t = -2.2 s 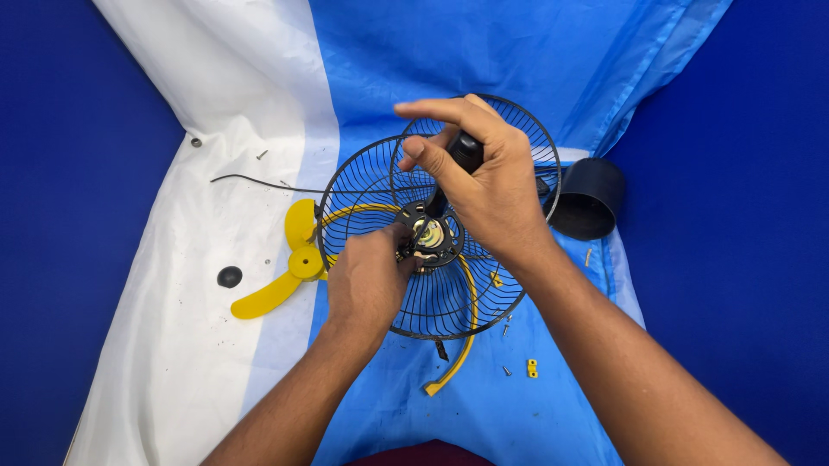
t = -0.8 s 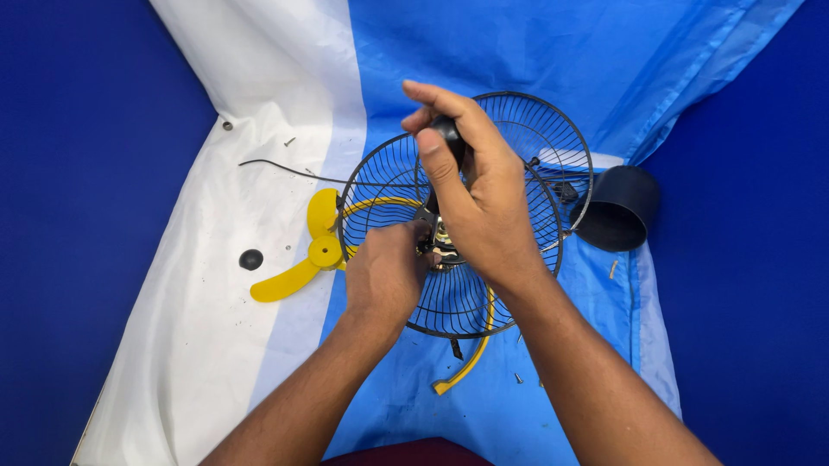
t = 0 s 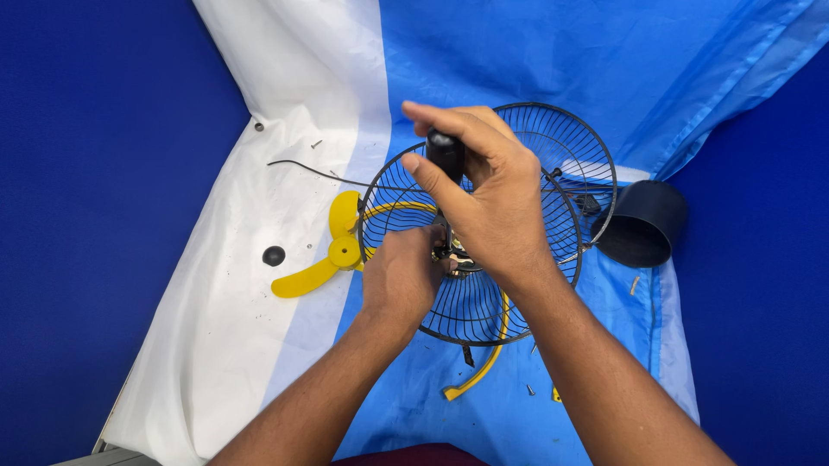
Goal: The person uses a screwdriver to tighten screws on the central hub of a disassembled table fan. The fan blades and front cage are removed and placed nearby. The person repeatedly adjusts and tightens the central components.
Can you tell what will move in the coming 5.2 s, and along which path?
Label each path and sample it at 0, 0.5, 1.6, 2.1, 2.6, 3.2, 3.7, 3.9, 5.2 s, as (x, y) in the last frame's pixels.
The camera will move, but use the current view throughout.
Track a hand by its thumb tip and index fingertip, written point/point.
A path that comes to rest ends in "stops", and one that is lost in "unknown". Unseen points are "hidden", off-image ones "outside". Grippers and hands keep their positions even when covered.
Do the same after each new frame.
black-handled screwdriver: (444, 166) (466, 164) (461, 168) (445, 193) (465, 172) (465, 145) (466, 159) (466, 165) (482, 181)
left hand: (454, 264)/(446, 239) (454, 266)/(449, 239) (457, 265)/(447, 236) (439, 259)/(440, 257) (459, 263)/(450, 240) stops
right hand: (410, 162)/(412, 110) (424, 150)/(424, 121) (443, 154)/(455, 95) (390, 186)/(428, 153) (420, 158)/(461, 133) (448, 143)/(459, 117) (447, 166)/(453, 109) (461, 154)/(458, 113) (430, 158)/(459, 153)

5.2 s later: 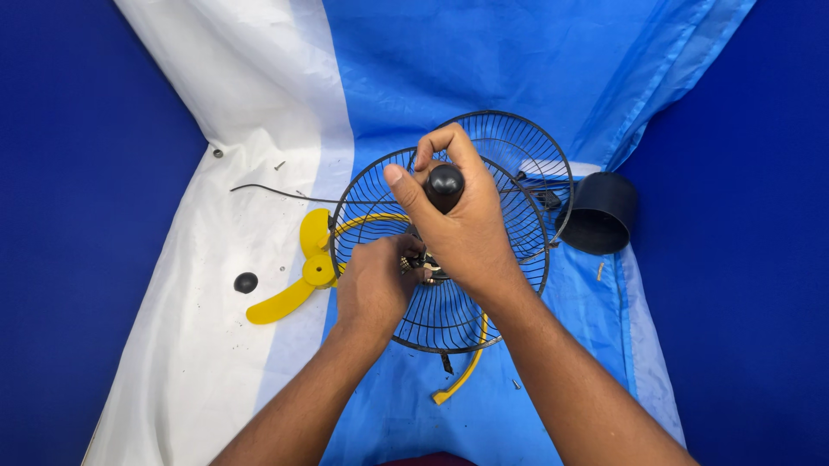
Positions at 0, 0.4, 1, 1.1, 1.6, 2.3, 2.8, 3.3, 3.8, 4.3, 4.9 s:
black-handled screwdriver: (442, 193) (405, 214) (396, 174) (400, 184) (410, 188) (431, 191) (437, 213) (439, 207) (448, 199) (466, 205) (467, 205)
left hand: (427, 272)/(421, 246) (416, 258)/(414, 257) (429, 268)/(415, 253) (428, 269)/(414, 254) (430, 273)/(422, 247) (428, 273)/(421, 257) (420, 268)/(419, 249) (420, 269)/(417, 252) (416, 269)/(416, 251) stops
right hand: (390, 175)/(417, 167) (350, 203)/(375, 198) (386, 180)/(371, 168) (371, 186)/(382, 164) (408, 162)/(385, 158) (407, 182)/(414, 177) (435, 188)/(430, 188) (434, 176)/(426, 184) (449, 165)/(435, 168) (483, 165)/(466, 172) (488, 170)/(468, 169)

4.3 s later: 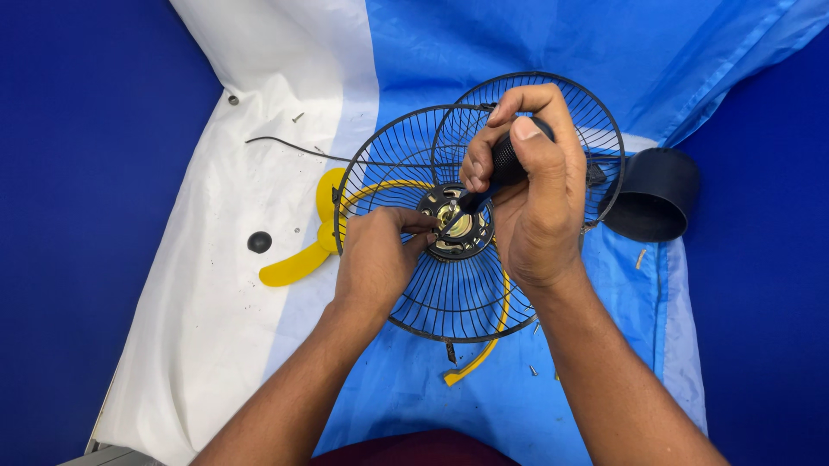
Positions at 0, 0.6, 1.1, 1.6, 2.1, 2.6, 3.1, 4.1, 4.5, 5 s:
black-handled screwdriver: (497, 172) (499, 172) (500, 168) (505, 174) (480, 168) (473, 155) (458, 158) (635, 271) (608, 320) (617, 385)
right hand: (524, 124)/(501, 132) (529, 130)/(503, 128) (529, 123)/(502, 126) (535, 129)/(499, 127) (484, 137)/(480, 54) (425, 124)/(449, 114) (459, 149)/(442, 74) (647, 158)/(652, 138) (591, 235)/(597, 219) (570, 305)/(572, 303)

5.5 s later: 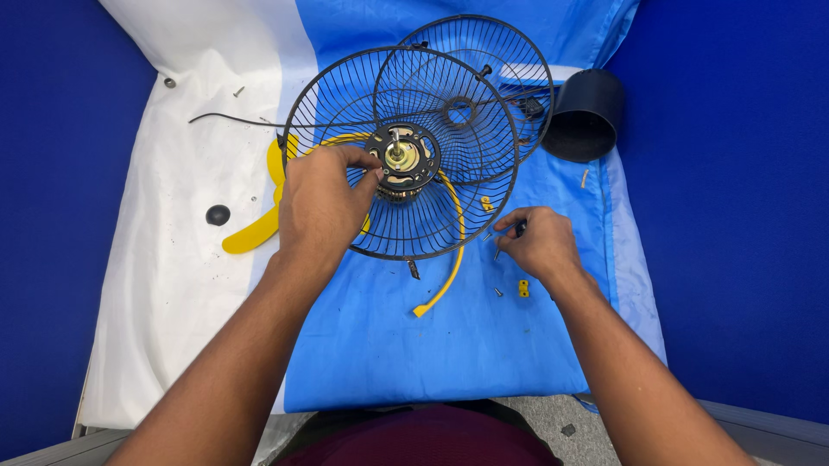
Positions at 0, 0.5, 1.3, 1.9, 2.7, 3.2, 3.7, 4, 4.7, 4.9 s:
black-handled screwdriver: (522, 230) (557, 296) (599, 239) (532, 174) (534, 169) (528, 158) (523, 148) (524, 146) (504, 153) (490, 163)
small silver screw: (496, 254) (496, 254) (482, 182) (469, 109) (474, 103) (466, 96) (453, 103) (445, 107) (426, 118) (410, 137)
left hand: (377, 175)/(374, 162) (377, 172)/(376, 158) (382, 158)/(380, 144) (350, 150)/(351, 119) (281, 142)/(299, 111) (280, 149)/(295, 113) (282, 154)/(291, 116) (302, 132)/(297, 97) (406, 152)/(396, 137) (402, 147)/(396, 138)
right hand: (498, 246)/(501, 230) (507, 248)/(515, 243) (545, 162)/(547, 176) (478, 95)/(487, 104) (484, 101)/(498, 117) (476, 87)/(486, 99) (470, 85)/(479, 94) (470, 83)/(478, 94) (429, 107)/(436, 115) (417, 125)/(419, 130)

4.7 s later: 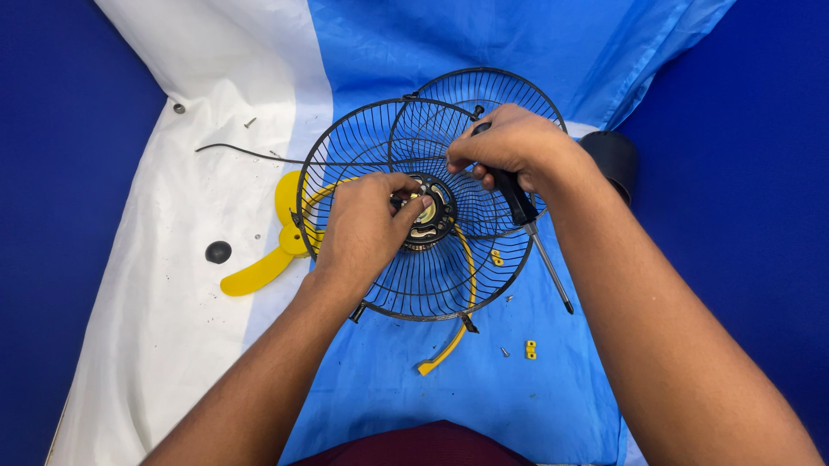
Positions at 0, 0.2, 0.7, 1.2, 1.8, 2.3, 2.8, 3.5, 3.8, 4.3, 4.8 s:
black-handled screwdriver: (521, 207) (506, 216) (501, 213) (492, 182) (467, 118) (468, 114) (457, 120) (447, 120) (444, 127) (470, 123) (474, 129)
black wire fan cage with motor hub: (418, 210) (417, 210) (415, 212) (415, 209) (413, 212) (413, 211) (411, 210) (399, 197) (406, 199) (411, 203) (412, 205)
small silver screw: (448, 171) (430, 187) (421, 188) (416, 189) (420, 187) hidden hidden hidden hidden hidden hidden
left hand: (428, 204)/(418, 187) (425, 198)/(419, 189) (422, 198)/(416, 188) (420, 199)/(412, 190) (418, 204)/(414, 181) (418, 206)/(414, 183) (419, 202)/(413, 178) (410, 174)/(401, 166) (418, 179)/(411, 167) (424, 187)/(419, 171) (424, 188)/(421, 168)
right hand: (450, 160)/(456, 167) (438, 176)/(438, 180) (429, 182)/(431, 183) (431, 101)/(440, 117) outside outside (442, 14)/(444, 13) (420, 114)/(417, 62) (433, 109)/(425, 82) (468, 111)/(471, 84) (478, 109)/(511, 96)

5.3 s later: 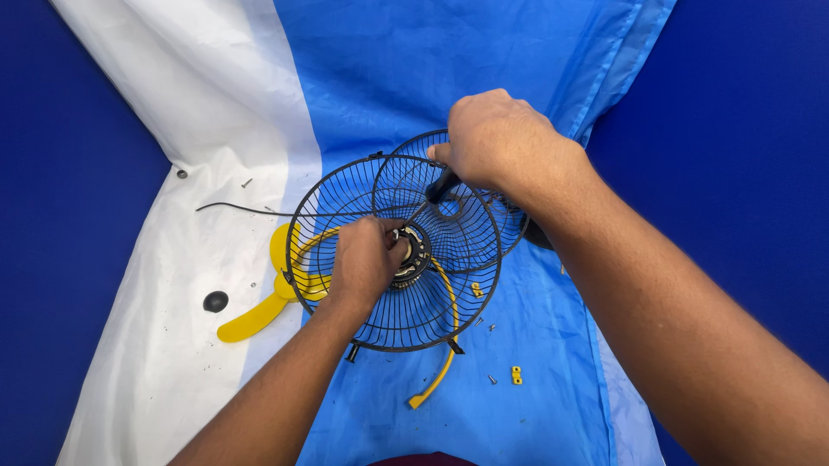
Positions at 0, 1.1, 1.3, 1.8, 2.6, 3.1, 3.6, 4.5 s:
black-handled screwdriver: (443, 185) (436, 186) (448, 191) (438, 193) (443, 190) (439, 185) (438, 186) (423, 183)
right hand: (430, 159)/(472, 148) (431, 177)/(469, 148) (437, 170)/(479, 147) (433, 179)/(473, 154) (429, 148)/(476, 145) (428, 164)/(472, 139) (442, 183)/(475, 148) (391, 146)/(436, 142)

